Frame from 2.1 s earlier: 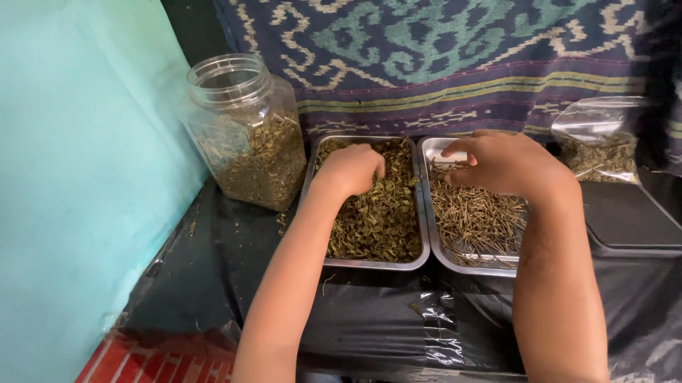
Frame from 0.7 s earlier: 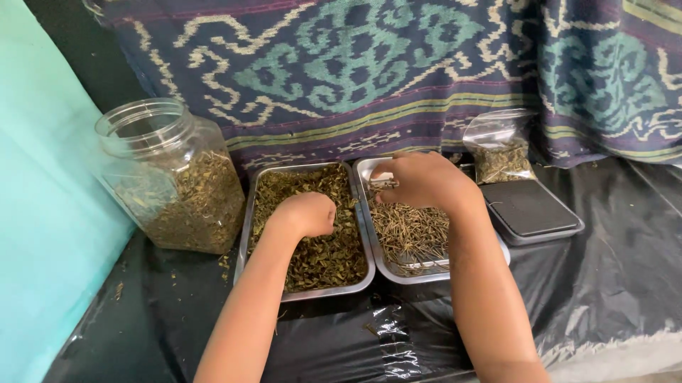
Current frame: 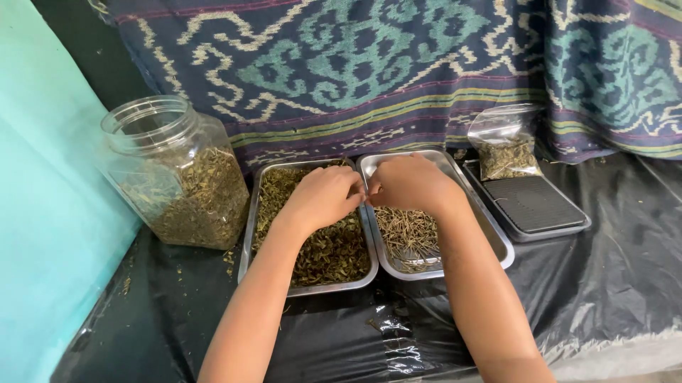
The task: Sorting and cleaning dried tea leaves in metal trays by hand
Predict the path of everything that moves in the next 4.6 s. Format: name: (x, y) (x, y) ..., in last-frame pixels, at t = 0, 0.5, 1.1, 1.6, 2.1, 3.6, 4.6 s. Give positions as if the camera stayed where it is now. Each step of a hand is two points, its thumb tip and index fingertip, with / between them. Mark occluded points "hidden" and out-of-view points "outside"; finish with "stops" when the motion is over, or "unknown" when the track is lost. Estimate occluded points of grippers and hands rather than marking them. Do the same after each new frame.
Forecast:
left hand: (362, 195)/(355, 198) (337, 212)/(343, 210) (325, 229)/(334, 228) (292, 206)/(300, 203) (329, 209)/(318, 200) (351, 187)/(355, 181) (324, 187)/(334, 187)
right hand: (365, 202)/(372, 200) (405, 189)/(410, 186) (404, 184)/(396, 171) (399, 190)/(392, 179) (400, 188)/(390, 176) (369, 186)/(371, 189) (378, 194)/(381, 173)

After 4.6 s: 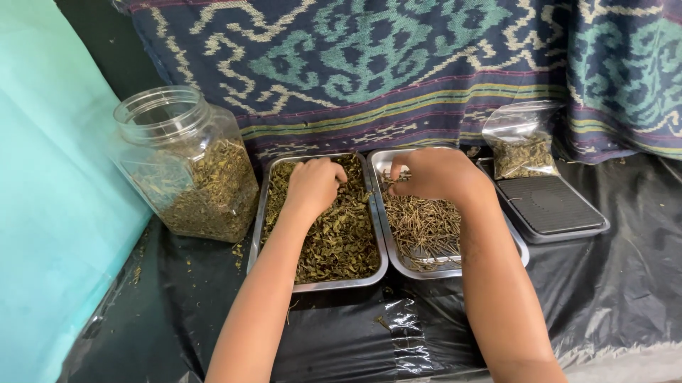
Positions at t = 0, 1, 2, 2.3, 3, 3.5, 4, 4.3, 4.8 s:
left hand: (335, 182)/(345, 183) (349, 190)/(338, 196) (322, 208)/(328, 196) (318, 201)/(315, 203) (324, 188)/(325, 183) (339, 257)/(346, 210) (334, 241)/(341, 212) (347, 231)/(347, 226) (346, 216)/(338, 226)
right hand: (391, 191)/(394, 170) (391, 189)/(387, 176) (418, 176)/(415, 174) (409, 175)/(403, 164) (395, 183)/(392, 167) (394, 185)/(390, 168) stops

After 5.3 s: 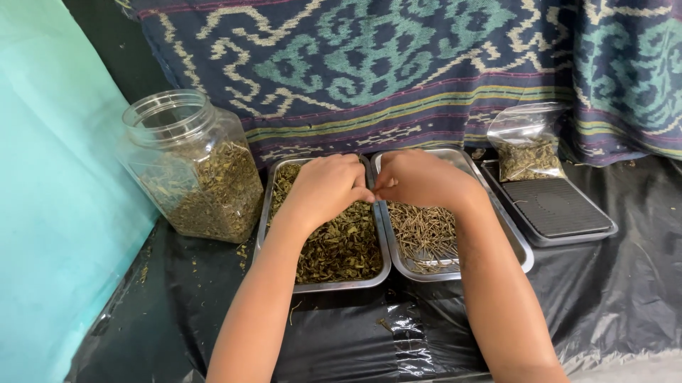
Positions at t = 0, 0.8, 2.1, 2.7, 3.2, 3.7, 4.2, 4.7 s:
left hand: (372, 195)/(353, 200) (328, 201)/(329, 207) (342, 208)/(333, 215) (347, 199)/(337, 203) (357, 228)/(356, 223) (351, 216)/(353, 223) (355, 194)/(345, 207) (314, 199)/(311, 206)
right hand: (374, 196)/(380, 198) (403, 185)/(406, 171) (395, 191)/(390, 173) (383, 190)/(376, 175) (415, 188)/(406, 190) (408, 182)/(389, 169) (389, 187)/(380, 176) (387, 192)/(380, 178)

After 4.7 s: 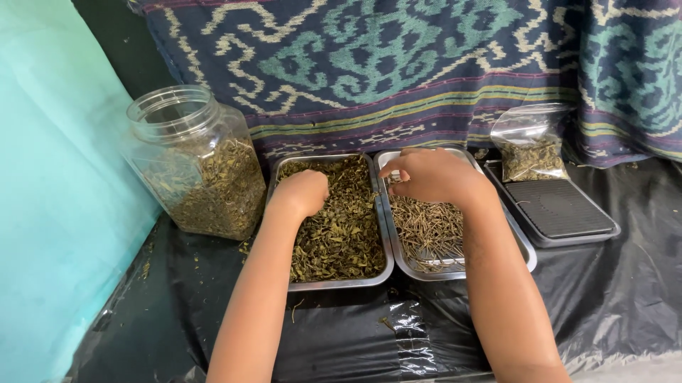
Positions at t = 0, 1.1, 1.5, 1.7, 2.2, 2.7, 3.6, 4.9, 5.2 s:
left hand: (316, 198)/(313, 205) (333, 249)/(364, 212) (334, 194)/(342, 166) (329, 185)/(336, 166) (320, 204)/(319, 214) (307, 211)/(320, 216) (340, 249)/(339, 238) (340, 197)/(351, 192) (298, 217)/(300, 213)

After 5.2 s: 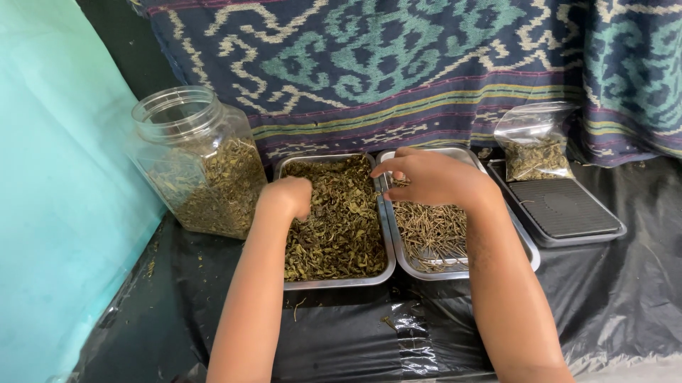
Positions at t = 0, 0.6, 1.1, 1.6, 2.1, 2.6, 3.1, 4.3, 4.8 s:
left hand: (301, 216)/(303, 212) (334, 197)/(335, 189) (288, 195)/(286, 203) (294, 193)/(293, 205) (297, 204)/(293, 209) (295, 194)/(293, 205) (309, 201)/(304, 211) (377, 173)/(369, 174) (366, 251)/(346, 241)
right hand: (386, 197)/(378, 176) (387, 196)/(376, 177) (386, 196)/(377, 178) (385, 196)/(378, 178) (388, 198)/(379, 179) (386, 195)/(379, 177) (386, 195)/(378, 176) (376, 186)/(373, 187) (412, 181)/(406, 170)

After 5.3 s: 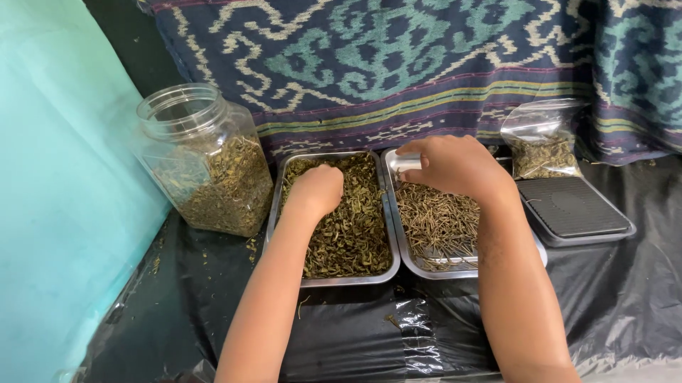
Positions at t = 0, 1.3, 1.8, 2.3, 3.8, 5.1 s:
left hand: (332, 194)/(331, 205) (337, 202)/(345, 205) (323, 208)/(334, 218) (329, 212)/(327, 214) (324, 211)/(325, 212) (360, 251)/(375, 233)
right hand: (408, 176)/(403, 154) (401, 177)/(395, 157) (399, 181)/(392, 160) (398, 181)/(391, 160) (406, 189)/(420, 180) (426, 183)/(430, 179)

